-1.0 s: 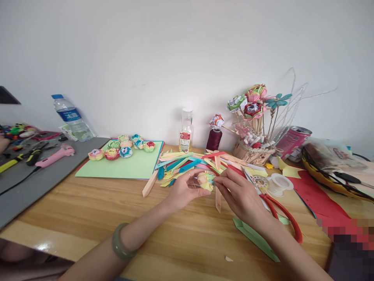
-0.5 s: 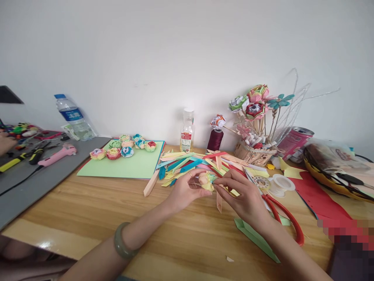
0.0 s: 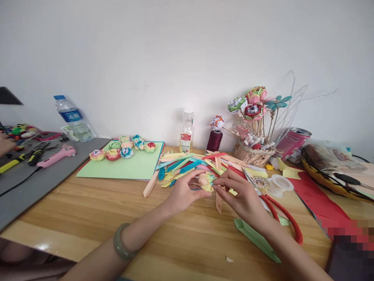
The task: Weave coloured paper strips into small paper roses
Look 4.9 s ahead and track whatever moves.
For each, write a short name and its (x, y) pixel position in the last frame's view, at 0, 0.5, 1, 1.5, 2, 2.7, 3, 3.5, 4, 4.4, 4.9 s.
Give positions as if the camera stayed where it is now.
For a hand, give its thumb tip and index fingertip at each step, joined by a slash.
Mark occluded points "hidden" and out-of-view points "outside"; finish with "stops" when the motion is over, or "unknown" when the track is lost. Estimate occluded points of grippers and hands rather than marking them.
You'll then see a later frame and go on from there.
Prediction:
right hand: (216, 185)/(213, 187) (217, 187)/(214, 190) (218, 186)/(214, 189) (216, 185)/(215, 188) (214, 184)/(211, 189) (215, 186)/(215, 193) (217, 182)/(215, 192) (215, 185)/(215, 193) (214, 186)/(216, 196) (215, 188)/(217, 197) (215, 187)/(218, 193)

